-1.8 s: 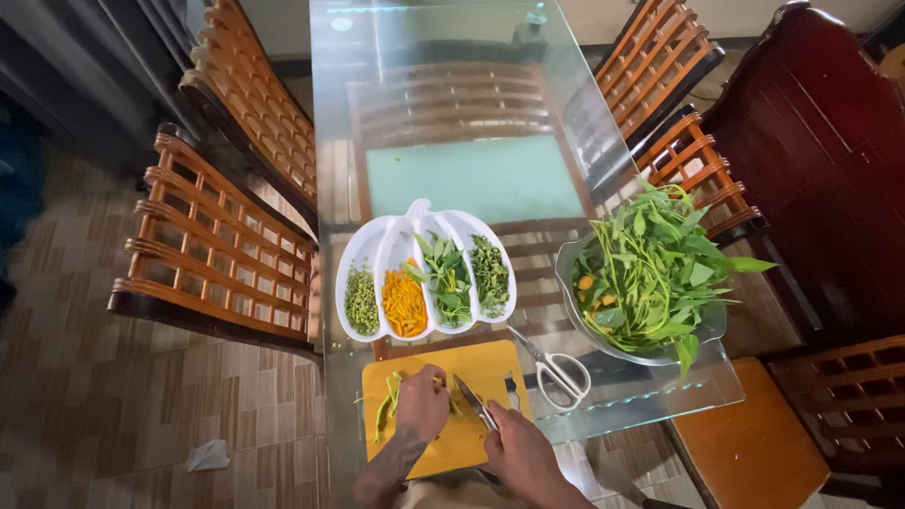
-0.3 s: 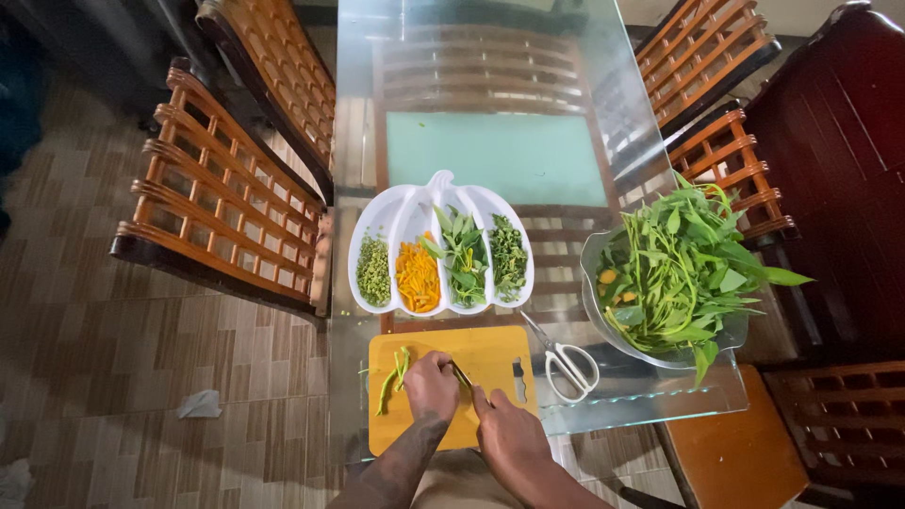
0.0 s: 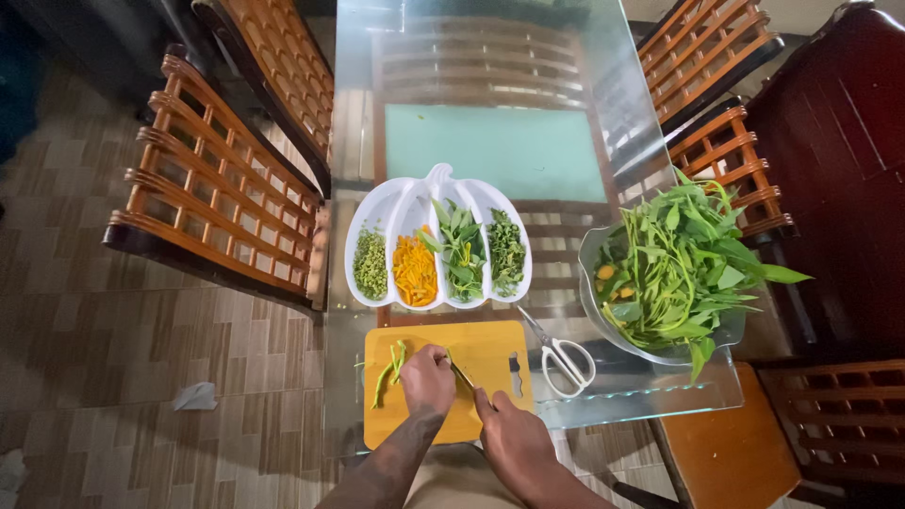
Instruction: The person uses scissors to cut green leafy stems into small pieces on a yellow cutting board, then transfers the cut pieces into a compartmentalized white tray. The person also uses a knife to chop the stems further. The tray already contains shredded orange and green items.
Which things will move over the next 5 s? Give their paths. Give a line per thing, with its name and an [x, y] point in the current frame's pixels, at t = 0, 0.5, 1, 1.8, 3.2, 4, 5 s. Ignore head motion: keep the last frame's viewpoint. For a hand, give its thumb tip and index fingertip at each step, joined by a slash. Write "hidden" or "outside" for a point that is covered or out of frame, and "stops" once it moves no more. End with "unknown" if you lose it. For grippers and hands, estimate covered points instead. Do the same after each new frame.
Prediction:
small kitchen knife: [464, 378] [467, 388] [496, 402] [466, 367] [463, 370] [471, 367] [463, 372]
right hand: [492, 430]/[481, 390] [495, 439]/[484, 397] [523, 447]/[516, 402] [485, 414]/[476, 376] [482, 416]/[472, 378] [487, 414]/[479, 375] [483, 420]/[475, 378]

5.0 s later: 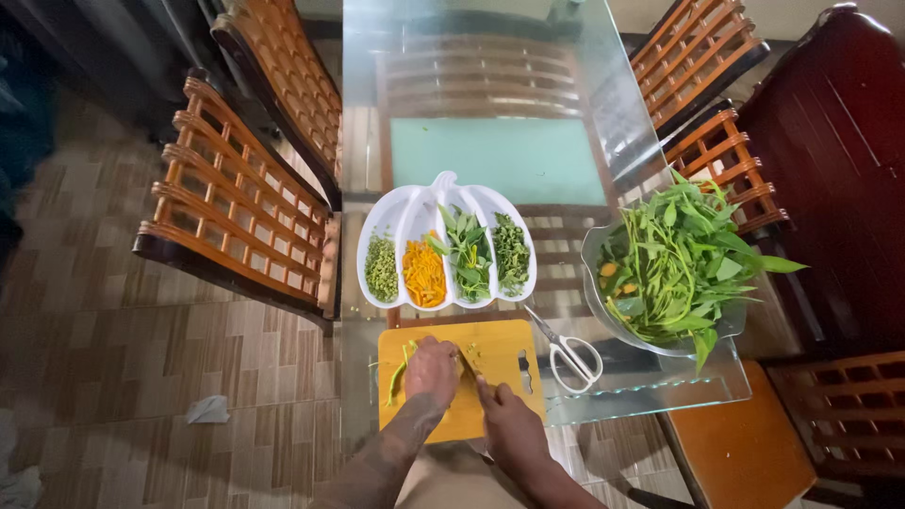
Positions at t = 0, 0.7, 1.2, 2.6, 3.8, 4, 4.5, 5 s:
right hand: [490, 416]/[481, 374] [483, 427]/[481, 382] [473, 392]/[478, 382] [492, 404]/[489, 378] [493, 401]/[491, 365] [488, 405]/[487, 368] [482, 431]/[482, 378] [496, 405]/[490, 367]

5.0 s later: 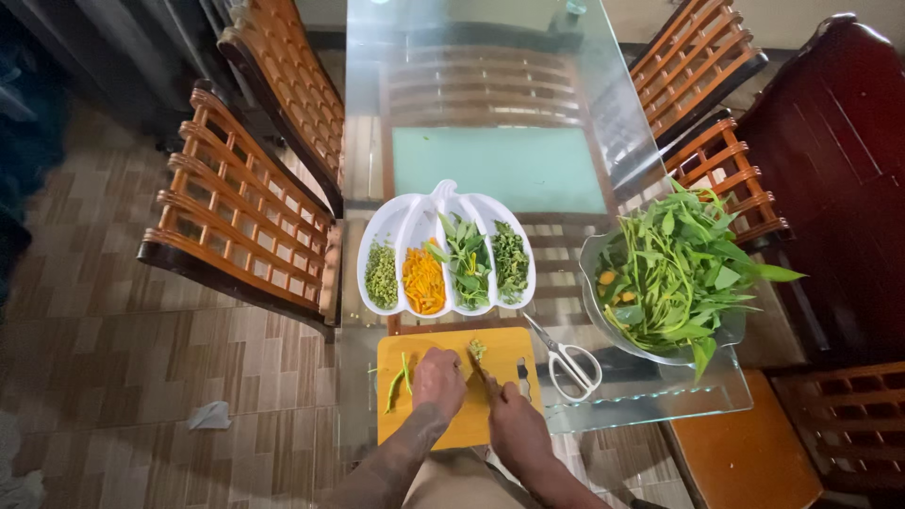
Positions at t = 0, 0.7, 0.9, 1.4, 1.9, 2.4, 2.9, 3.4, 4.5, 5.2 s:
small kitchen knife: [481, 370] [470, 384] [467, 382] [482, 372] [468, 383] [474, 374] [465, 374] [463, 372] [467, 377] [471, 368]
right hand: [495, 413]/[489, 375] [488, 429]/[481, 391] [479, 418]/[470, 373] [495, 417]/[492, 380] [489, 441]/[482, 396] [493, 419]/[489, 380] [482, 418]/[477, 381] [477, 407]/[470, 368] [488, 435]/[480, 383] [492, 410]/[485, 375]

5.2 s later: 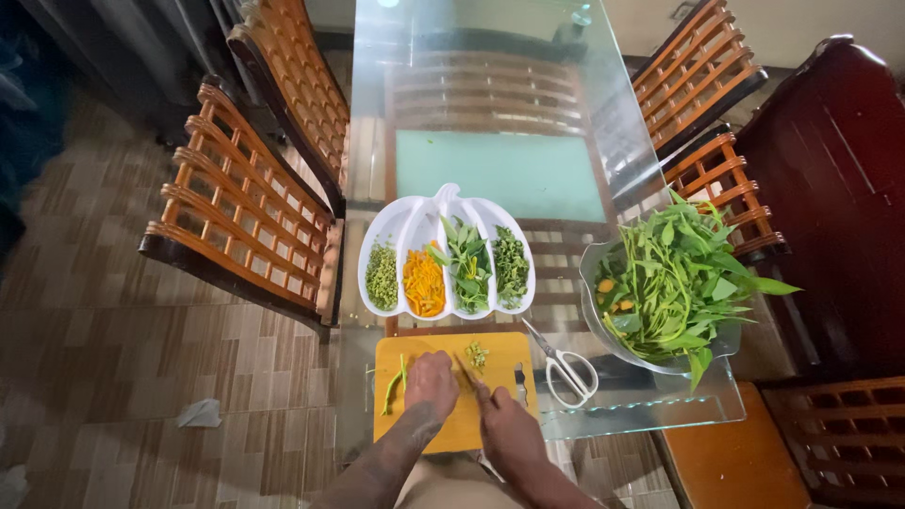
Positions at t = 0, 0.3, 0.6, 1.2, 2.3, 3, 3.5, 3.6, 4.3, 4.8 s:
small kitchen knife: [468, 375] [463, 385] [455, 378] [461, 384] [470, 380] [457, 393] [457, 382] [452, 380] [438, 373] [440, 384]
green vegetable stem: [403, 369] [403, 369] [403, 369] [403, 369] [403, 369] [423, 378] [436, 384] [435, 384] [430, 379] [428, 372]
left hand: [447, 373]/[445, 371] [446, 374]/[444, 374] [448, 377]/[446, 373] [441, 377]/[447, 378] [447, 390]/[450, 378] [418, 382]/[418, 376] [430, 374]/[426, 366] stops
right hand: [488, 418]/[481, 383] [484, 433]/[476, 392] [472, 409]/[465, 374] [481, 422]/[476, 390] [486, 426]/[479, 387] [477, 436]/[474, 403] [477, 423]/[473, 390] [474, 424]/[467, 388] [458, 414]/[451, 381] [466, 425]/[456, 396]

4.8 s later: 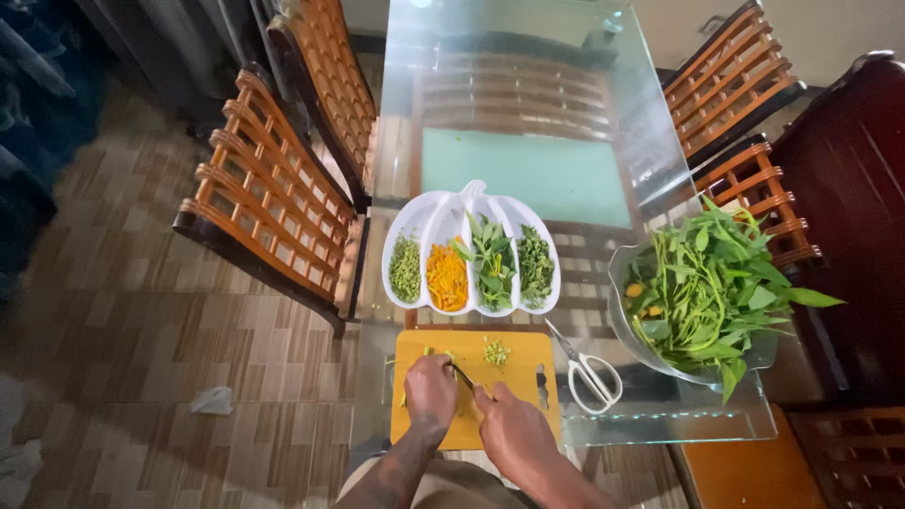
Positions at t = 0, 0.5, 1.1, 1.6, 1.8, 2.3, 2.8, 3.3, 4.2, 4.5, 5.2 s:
small kitchen knife: [464, 379] [460, 368] [463, 385] [468, 394] [470, 405] [493, 422] [482, 384] [485, 387] [483, 382] [484, 378] [478, 384]
left hand: [448, 368]/[448, 359] [448, 365]/[446, 366] [442, 361]/[435, 366] [446, 361]/[440, 367] [448, 362]/[439, 367] [450, 376]/[451, 378] [453, 384]/[458, 381] [456, 386]/[463, 378] [452, 389]/[459, 380] [457, 379]/[463, 376] [460, 377]/[466, 377]
right hand: [489, 422]/[479, 392] [486, 401]/[483, 393] [479, 416]/[475, 402] [485, 437]/[483, 427] [489, 446]/[485, 426] [522, 474]/[513, 429] [499, 426]/[498, 397] [501, 429]/[494, 389] [502, 423]/[495, 405] [502, 427]/[495, 390] [489, 422]/[488, 403]

